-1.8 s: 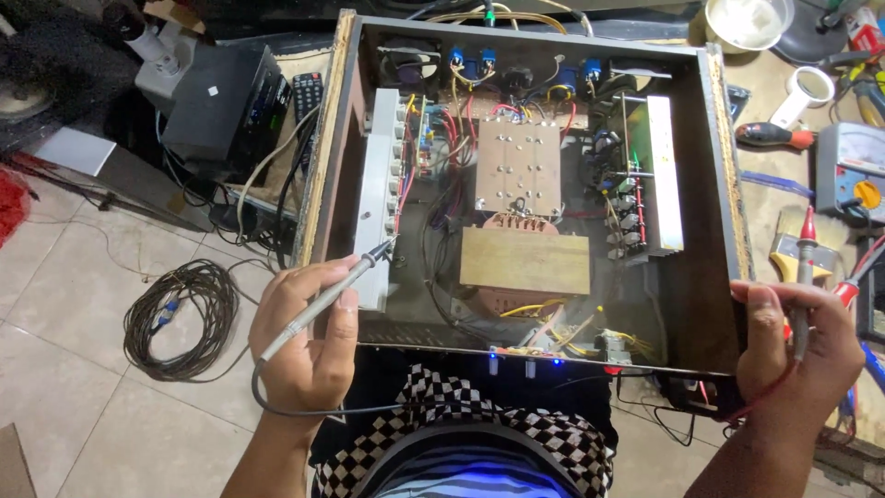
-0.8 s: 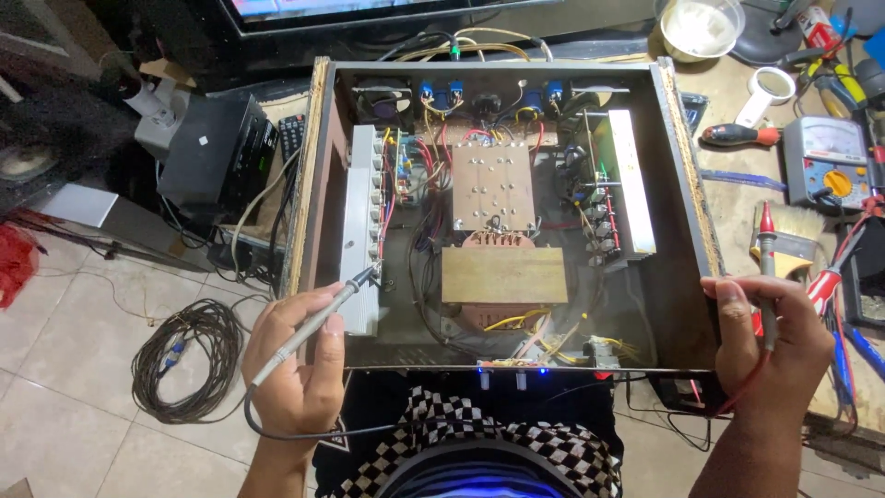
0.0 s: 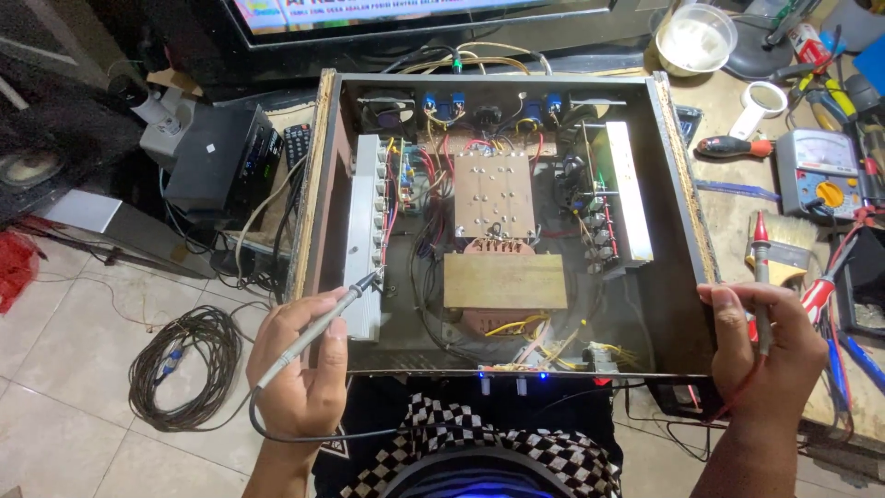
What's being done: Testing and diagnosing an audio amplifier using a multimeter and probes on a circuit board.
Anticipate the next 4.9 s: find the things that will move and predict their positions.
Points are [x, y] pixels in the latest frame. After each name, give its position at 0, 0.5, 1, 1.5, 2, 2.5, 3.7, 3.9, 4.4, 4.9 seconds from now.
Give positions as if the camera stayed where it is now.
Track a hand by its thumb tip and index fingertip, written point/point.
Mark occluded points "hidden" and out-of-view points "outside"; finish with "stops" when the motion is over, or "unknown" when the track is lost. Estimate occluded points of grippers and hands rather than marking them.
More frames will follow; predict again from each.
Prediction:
grey multimeter probe with black lead: [318, 328] [319, 326] [318, 328] [315, 333] [310, 330] [328, 333] outside [851, 376] [816, 340] [795, 321]
red-tipped multimeter probe with red lead: [762, 277] [762, 274] [764, 276] [765, 270] [784, 303] hidden outside [875, 348] [843, 340] [820, 357]
left hand: [339, 328]/[332, 302] [339, 327]/[334, 299] [339, 329]/[335, 303] [335, 331]/[333, 303] [323, 332]/[325, 309] [341, 335]/[334, 320] [416, 444]/[386, 414] [316, 411]/[286, 387] [277, 388]/[259, 372] [265, 375]/[262, 377]
right hand: [726, 294]/[733, 295] [726, 295]/[733, 295] [731, 297]/[732, 299] [737, 298]/[733, 293] [752, 281]/[751, 281] [782, 254]/[771, 252] [867, 491]/outside [834, 361]/[846, 344] [810, 338]/[811, 318] [814, 363]/[799, 337]

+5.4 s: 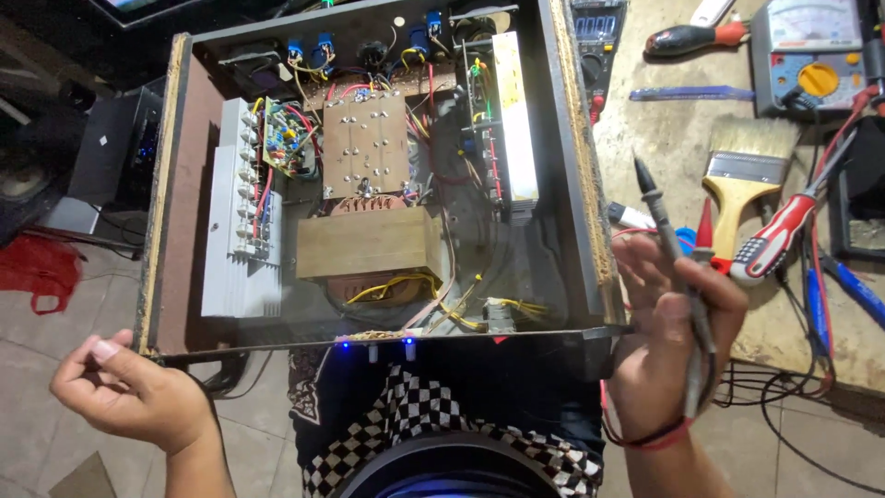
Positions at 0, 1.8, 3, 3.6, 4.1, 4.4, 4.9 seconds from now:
grey multimeter probe with black lead: [668, 238] [645, 207] [600, 238] [464, 338] [282, 358] [114, 143] [226, 137]
red-tipped multimeter probe with red lead: [702, 277] [647, 275] [631, 277] [511, 389] [497, 389] [813, 326] [494, 290]
right hand: [674, 299]/[684, 273] [616, 266]/[656, 246] [588, 280]/[622, 249] [483, 390]/[486, 397] [453, 421]/[464, 390] [780, 403]/[807, 370] [479, 292]/[485, 274]

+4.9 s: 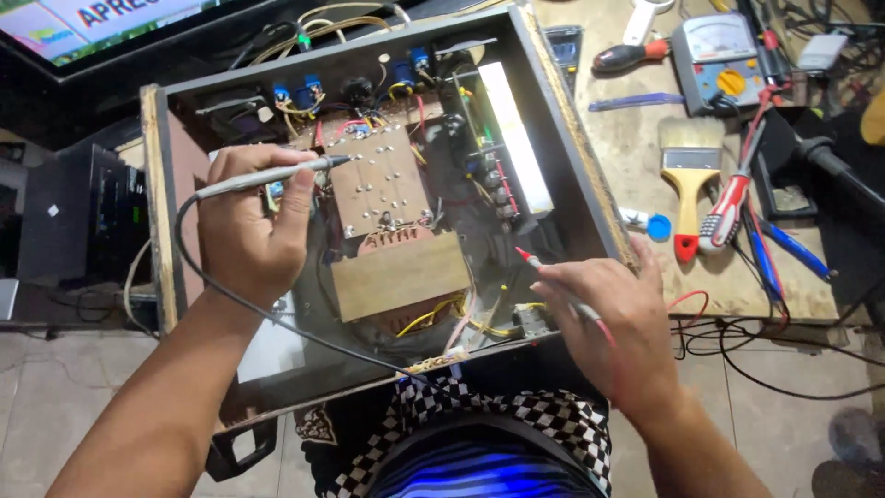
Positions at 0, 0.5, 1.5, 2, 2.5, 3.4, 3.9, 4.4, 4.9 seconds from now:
grey multimeter probe with black lead: [270, 176] [299, 179] [327, 185] [326, 187] [326, 190] [318, 198] stops
red-tipped multimeter probe with red lead: [560, 286] [519, 274] [541, 260] [537, 256] [537, 256] [548, 261] stops
left hand: [304, 173]/[301, 161] [327, 187]/[329, 176] [351, 191]/[349, 190] [349, 193]/[348, 190] [348, 198]/[348, 193] [348, 204]/[343, 195] stops
right hand: [544, 291]/[549, 273] [520, 298]/[507, 269] [538, 288]/[530, 250] [538, 288]/[526, 244] [538, 290]/[525, 240] [554, 300]/[548, 258] [550, 300]/[544, 253] [547, 296]/[543, 254] [550, 297]/[550, 258]

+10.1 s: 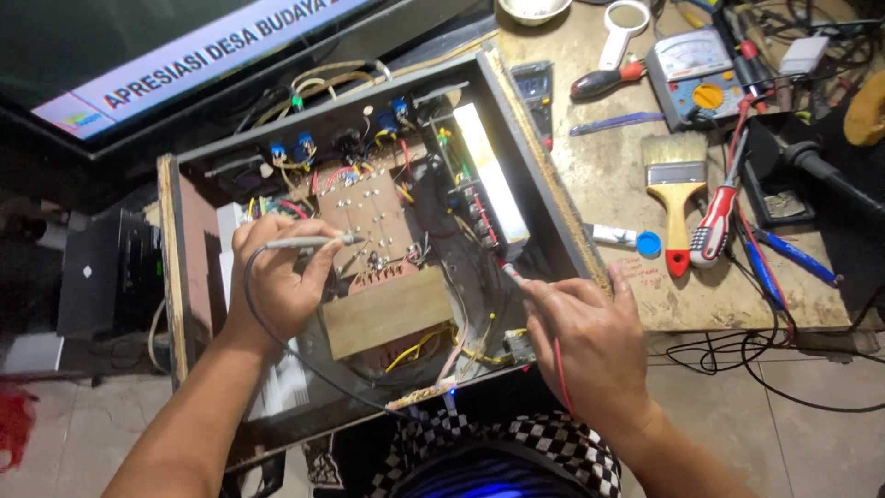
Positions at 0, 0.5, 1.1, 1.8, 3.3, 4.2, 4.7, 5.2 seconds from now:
red-tipped multimeter probe with red lead: [523, 285] [539, 283] [544, 284] [538, 282] [543, 294] [566, 68] [603, 97] [641, 134]
black digital multimeter: [535, 98] [535, 98] [535, 98] [535, 98] [535, 98] [531, 106] [577, 144] [580, 148]
right hand: [530, 315]/[523, 278] [541, 315]/[544, 280] [543, 319]/[548, 281] [541, 313]/[542, 280] [562, 348]/[561, 310] [541, 57]/[546, 63] [597, 96]/[591, 99] [649, 116]/[644, 115]

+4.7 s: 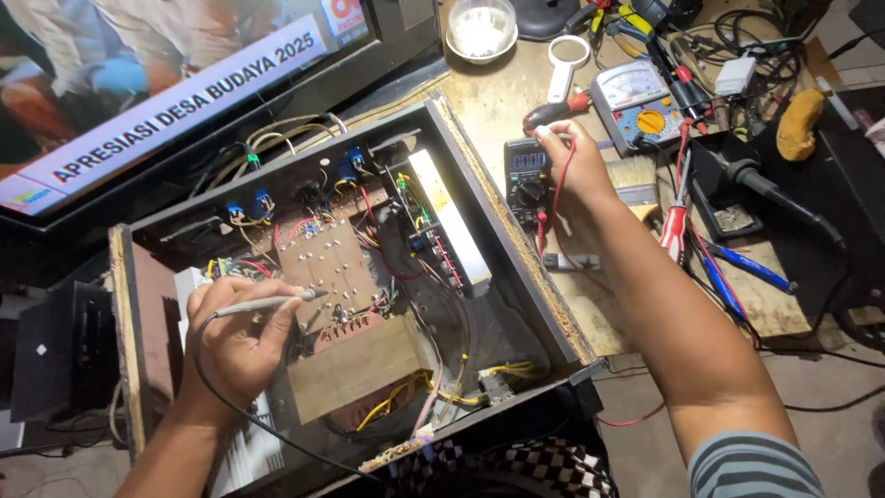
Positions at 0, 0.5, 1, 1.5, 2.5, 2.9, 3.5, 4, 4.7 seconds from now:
red-tipped multimeter probe with red lead: [546, 131] [583, 164] [546, 330] [485, 329] [480, 334] [493, 318] [490, 314] stops
right hand: [541, 131]/[536, 133] [588, 147]/[584, 146] [581, 367]/[579, 342] [498, 367]/[486, 332] [497, 361]/[489, 343] [515, 344]/[501, 325] [511, 337]/[498, 317] [507, 340]/[490, 309] [508, 342]/[493, 311]

